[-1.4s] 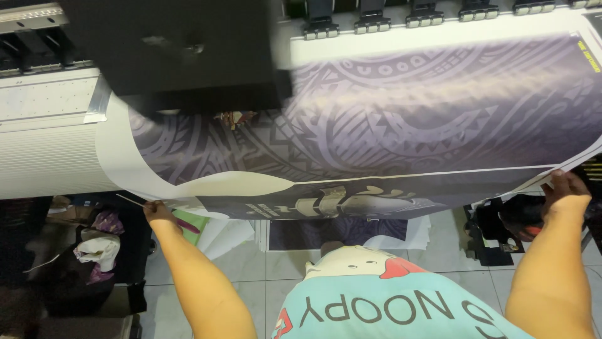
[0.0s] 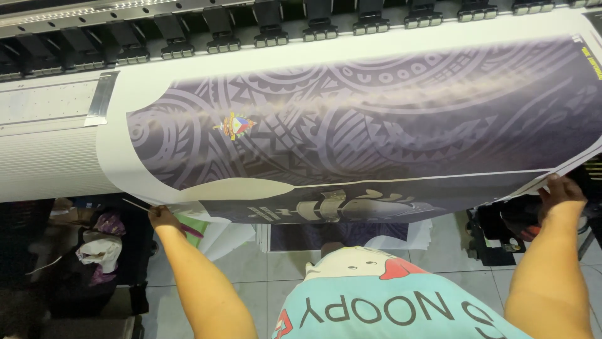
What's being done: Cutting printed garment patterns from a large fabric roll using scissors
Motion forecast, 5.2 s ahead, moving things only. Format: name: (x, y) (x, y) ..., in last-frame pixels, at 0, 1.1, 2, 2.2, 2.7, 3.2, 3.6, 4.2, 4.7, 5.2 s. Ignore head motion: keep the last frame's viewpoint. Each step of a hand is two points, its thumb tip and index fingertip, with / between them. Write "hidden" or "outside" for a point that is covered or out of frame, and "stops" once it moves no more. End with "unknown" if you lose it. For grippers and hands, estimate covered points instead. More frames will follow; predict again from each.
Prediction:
pink-handled scissors: (167, 218) (168, 221) (170, 220) (170, 221) (165, 222) (152, 209) (153, 210) stops
left hand: (160, 206)/(158, 204) (160, 206)/(159, 206) (163, 207)/(164, 207) (161, 209)/(159, 208) (157, 206)/(152, 199) (144, 195)/(137, 188) (144, 195)/(141, 193) (146, 195)/(144, 195) stops
right hand: (554, 172)/(555, 176) (548, 172)/(550, 176) (548, 172)/(549, 176) (545, 174)/(545, 180) (556, 165)/(563, 165) (576, 151)/(581, 153) (573, 154)/(582, 148) (580, 153)/(582, 150) (574, 157)/(582, 151) (568, 157)/(579, 151)

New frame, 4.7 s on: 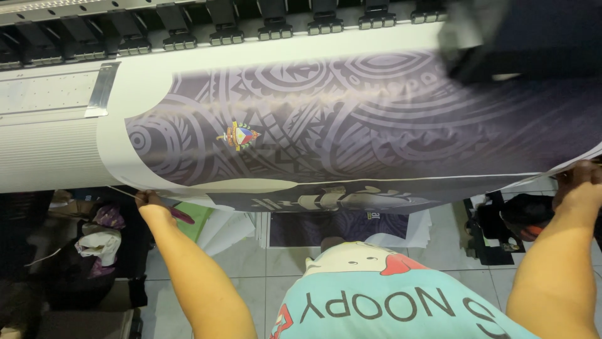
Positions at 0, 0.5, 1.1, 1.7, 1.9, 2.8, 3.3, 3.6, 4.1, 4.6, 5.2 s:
purple patterned printed sheet: (350, 146) (351, 145) (351, 146) (352, 146) (353, 146) (354, 139) (355, 142) (357, 141) (359, 141) (355, 141) (363, 131)
pink-handled scissors: (157, 205) (158, 204) (160, 205) (161, 204) (162, 204) (159, 196) (162, 198) (163, 198) (166, 199) stops
left hand: (148, 188)/(145, 186) (147, 187)/(147, 188) (150, 187)/(150, 186) (151, 188)/(152, 188) (153, 188)/(153, 189) (150, 180)/(149, 183) (153, 184)/(154, 186) (151, 180)/(151, 182) (156, 184)/(156, 183) stops
right hand: (581, 160)/(589, 154) (575, 160)/(586, 154) (574, 161)/(579, 160) (576, 159)/(574, 162) (578, 160)/(574, 161) (584, 159)/(582, 163) (584, 165)/(582, 167) (573, 168)/(578, 167) (583, 160)/(577, 164) (590, 161)/(589, 160) (564, 168)/(564, 167)

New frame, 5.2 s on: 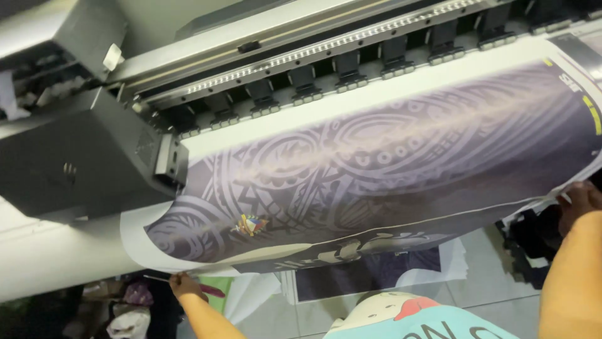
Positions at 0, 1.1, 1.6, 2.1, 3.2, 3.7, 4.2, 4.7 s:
purple patterned printed sheet: (362, 184) (348, 194) (332, 190) (326, 200) (344, 216) (346, 202) (350, 196) (350, 193)
pink-handled scissors: (190, 285) (185, 278) (181, 272) (177, 266) (183, 294) (185, 288) (188, 282) (193, 282)
left hand: (178, 271)/(175, 270) (197, 270)/(190, 274) unknown
right hand: (574, 183)/(573, 183) (564, 182)/(562, 182) (560, 176)/(559, 176) (558, 165)/(560, 169) (588, 187)/(588, 188) (584, 189)/(582, 188) (569, 180)/(568, 182) (564, 181)/(563, 185)

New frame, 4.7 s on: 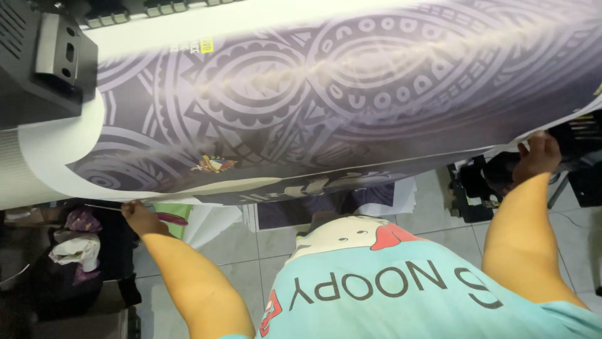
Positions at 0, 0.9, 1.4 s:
left hand: (157, 224)/(131, 202) (136, 202)/(135, 204) (138, 202)/(137, 200)

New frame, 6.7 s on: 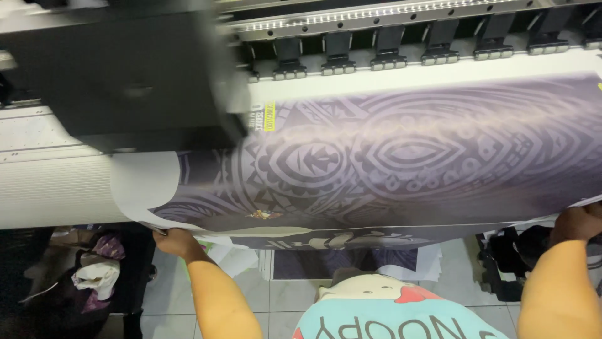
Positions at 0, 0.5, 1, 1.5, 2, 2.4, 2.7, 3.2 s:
purple patterned printed sheet: (362, 174) (358, 180) (343, 184) (340, 178) (343, 179) (345, 175) (344, 175) (340, 179)
pink-handled scissors: (166, 234) (162, 235) (160, 232) (165, 227) (165, 227) (167, 227) (165, 229) (144, 223)
left hand: (166, 229)/(160, 221) (165, 219)/(162, 220) (161, 219)/(155, 214) (165, 211)/(158, 208) (166, 213)/(161, 210) (167, 216)/(160, 211) (161, 217)/(161, 213) (142, 207)/(141, 201)
right hand: (587, 197)/(582, 184) (568, 202)/(571, 193) (572, 197)/(571, 191) (568, 207)/(564, 192) (568, 198)/(568, 186) (567, 196)/(564, 187) (574, 207)/(572, 192) (590, 188)/(589, 178)

